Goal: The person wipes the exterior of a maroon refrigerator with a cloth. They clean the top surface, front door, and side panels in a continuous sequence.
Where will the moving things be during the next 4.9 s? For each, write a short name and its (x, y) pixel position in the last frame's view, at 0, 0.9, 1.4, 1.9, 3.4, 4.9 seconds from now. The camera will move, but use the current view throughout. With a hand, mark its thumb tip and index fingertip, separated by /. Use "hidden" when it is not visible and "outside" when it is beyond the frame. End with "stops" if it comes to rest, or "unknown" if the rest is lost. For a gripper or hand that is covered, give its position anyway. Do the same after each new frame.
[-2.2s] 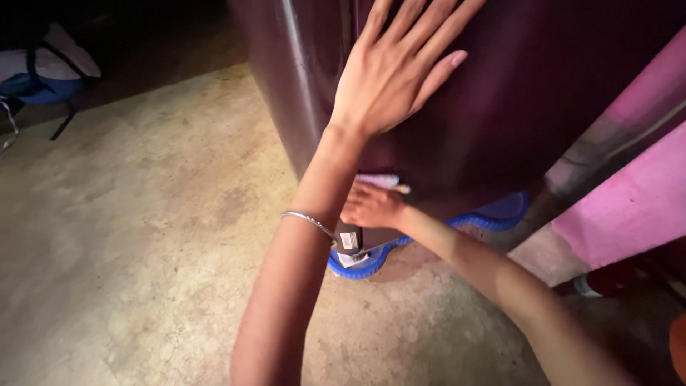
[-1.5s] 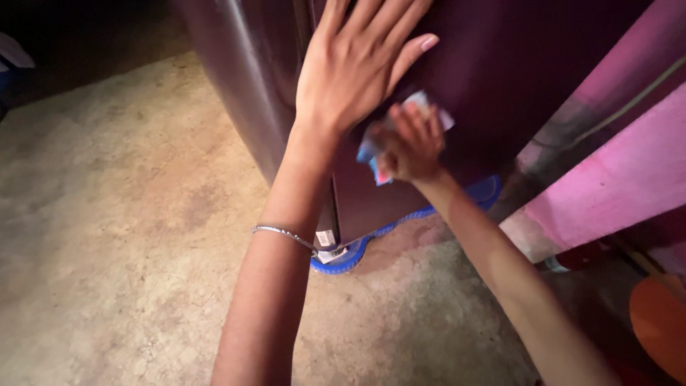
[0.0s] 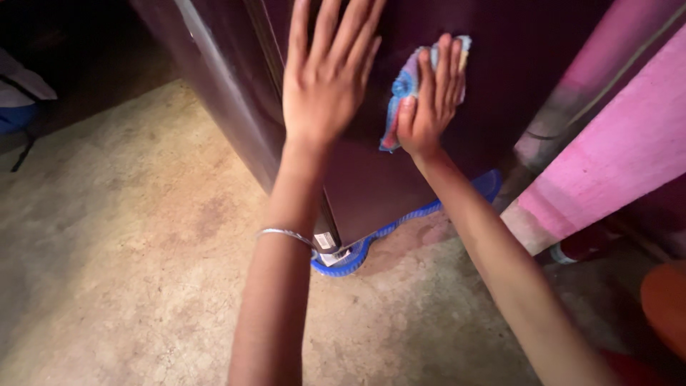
multicolored pastel cleaning cloth: (423, 90) (423, 129) (426, 110) (491, 94) (448, 169) (458, 180)
left hand: (370, 40)/outside (364, 50)/outside (364, 55)/(373, 3) (365, 55)/(373, 4) (364, 58)/(375, 9) (353, 71)/(356, 20)
right hand: (414, 91)/(428, 48) (429, 123)/(461, 106) (418, 111)/(428, 74) (499, 87)/(527, 60) (458, 165)/(479, 155) (469, 167)/(485, 161)

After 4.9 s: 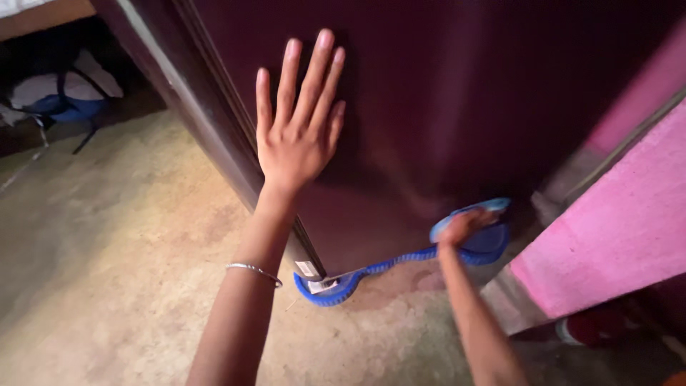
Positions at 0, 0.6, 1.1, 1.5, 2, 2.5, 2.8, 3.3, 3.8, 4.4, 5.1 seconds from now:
multicolored pastel cleaning cloth: (468, 217) (323, 197) (281, 84) (302, 190) (301, 182) (295, 111) (318, 185) (359, 265) (454, 166) (347, 257) (401, 233)
left hand: (336, 95)/(336, 47) (275, 200)/(253, 166) (218, 199)/(190, 176) (214, 199)/(189, 174) (216, 199)/(192, 172) (223, 194)/(202, 168) (235, 195)/(207, 167) (283, 200)/(233, 164) (279, 209)/(229, 173) (322, 229)/(356, 207) (319, 224)/(352, 202)
right hand: (481, 205)/(502, 201) (298, 204)/(310, 173) (234, 71)/(252, 69) (281, 208)/(256, 186) (289, 210)/(276, 192) (279, 118)/(270, 88) (304, 200)/(288, 178) (361, 274)/(335, 269) (452, 176)/(485, 148) (332, 256)/(328, 238) (398, 227)/(430, 218)

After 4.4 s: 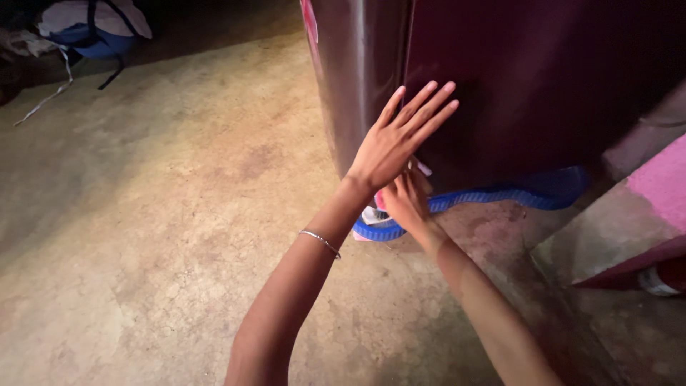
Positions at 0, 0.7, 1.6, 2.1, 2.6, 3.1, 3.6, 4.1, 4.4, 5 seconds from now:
multicolored pastel cleaning cloth: (405, 182) (446, 179) (482, 184) (403, 195) (440, 186) (451, 164) (469, 129) (492, 173) (429, 189) (462, 130)
left hand: (403, 129)/(454, 94) (396, 127)/(443, 97) (400, 128)/(443, 92) (412, 171)/(444, 131) (403, 160)/(437, 128) (413, 152)/(449, 126) (401, 155)/(446, 129) (396, 155)/(439, 131) (405, 158)/(440, 132) (432, 151)/(450, 107)
right hand: (386, 183)/(389, 159) (444, 172)/(480, 163) (476, 171)/(512, 156) (376, 197)/(414, 184) (431, 182)/(467, 174) (388, 161)/(419, 139) (447, 148)/(489, 109) (482, 160)/(517, 148) (426, 175)/(459, 164) (449, 137)/(482, 106)

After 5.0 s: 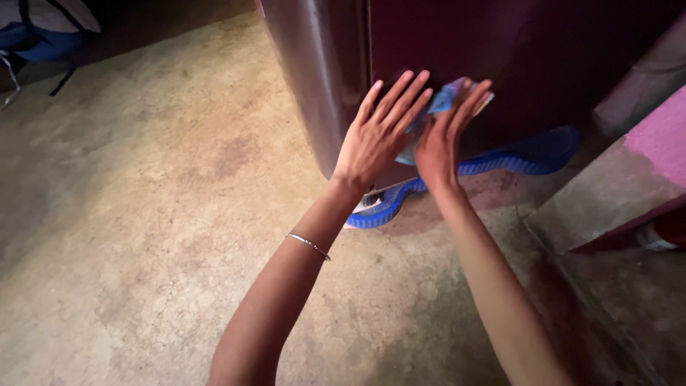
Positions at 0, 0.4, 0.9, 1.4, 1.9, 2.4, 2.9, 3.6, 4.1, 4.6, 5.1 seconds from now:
multicolored pastel cleaning cloth: (446, 109) (479, 114) (445, 91) (484, 77) (519, 101) (450, 97) outside hidden hidden hidden hidden
left hand: (414, 137)/(430, 86) (420, 155)/(429, 86) (430, 152)/(424, 84) (431, 152)/(427, 83) (429, 157)/(428, 91) (431, 145)/(432, 79) outside unknown
right hand: (432, 118)/(466, 82) (484, 102)/(519, 88) (404, 100)/(443, 71) (453, 82)/(504, 46) (520, 93)/(560, 92) (422, 115)/(475, 93) outside unknown

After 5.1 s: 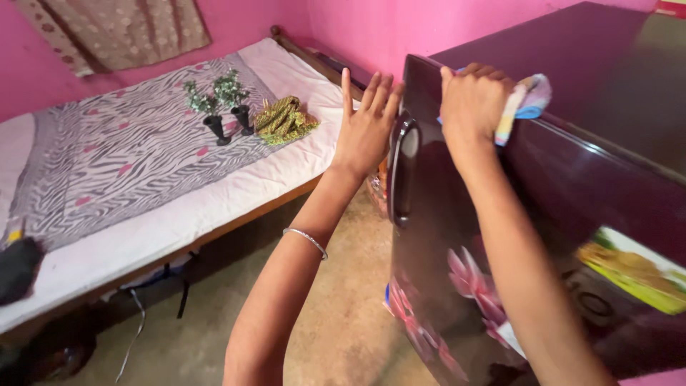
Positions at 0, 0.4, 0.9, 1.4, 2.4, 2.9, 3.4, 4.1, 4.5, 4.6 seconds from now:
multicolored pastel cleaning cloth: (506, 104) (500, 89) (464, 66) (467, 74) (497, 70) (527, 75) (523, 73) (526, 49) (515, 71) (525, 79)
left hand: (388, 116)/(400, 75) (373, 88)/(382, 55) (394, 52)/(400, 27) (463, 24)/(486, 8) (480, 28)/(505, 7) (486, 15)/outside (495, 24)/(523, 6) (520, 16)/outside (524, 69)/(552, 38) (528, 77)/(556, 49)
right hand: (446, 71)/(486, 76) (450, 44)/(479, 64) (429, 35)/(448, 35) (447, 49)/(457, 50) (507, 35)/(506, 57) (542, 36)/(548, 57) (538, 38)/(539, 67) (536, 35)/(560, 10) (542, 46)/(592, 4) (540, 40)/(579, 9)

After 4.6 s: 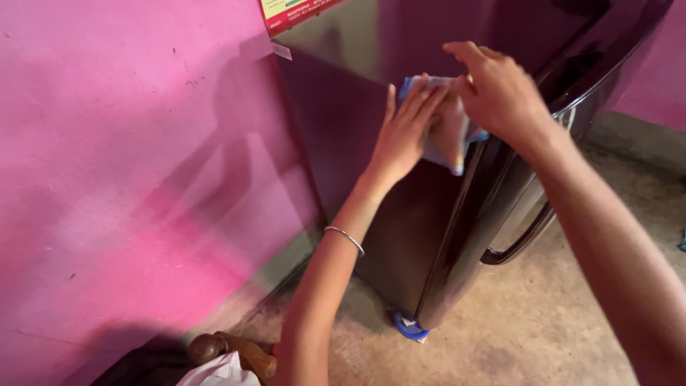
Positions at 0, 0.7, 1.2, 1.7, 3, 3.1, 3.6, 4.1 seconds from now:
multicolored pastel cleaning cloth: (442, 121) (413, 107) (387, 93) (415, 119) (426, 126) (425, 128) (362, 107) (372, 93)
left hand: (426, 121)/(438, 84) (443, 120)/(445, 94) (417, 100)/(417, 76) (450, 117)/(458, 93) (448, 126)/(456, 102) (447, 130)/(457, 107) (374, 102)/(386, 86) (390, 86)/(394, 68)
right hand: (468, 81)/(460, 40) (467, 86)/(464, 53) (472, 84)/(468, 61) (468, 85)/(465, 64) (467, 93)/(464, 71) (466, 96)/(464, 74) (470, 105)/(472, 81) (453, 79)/(453, 55)

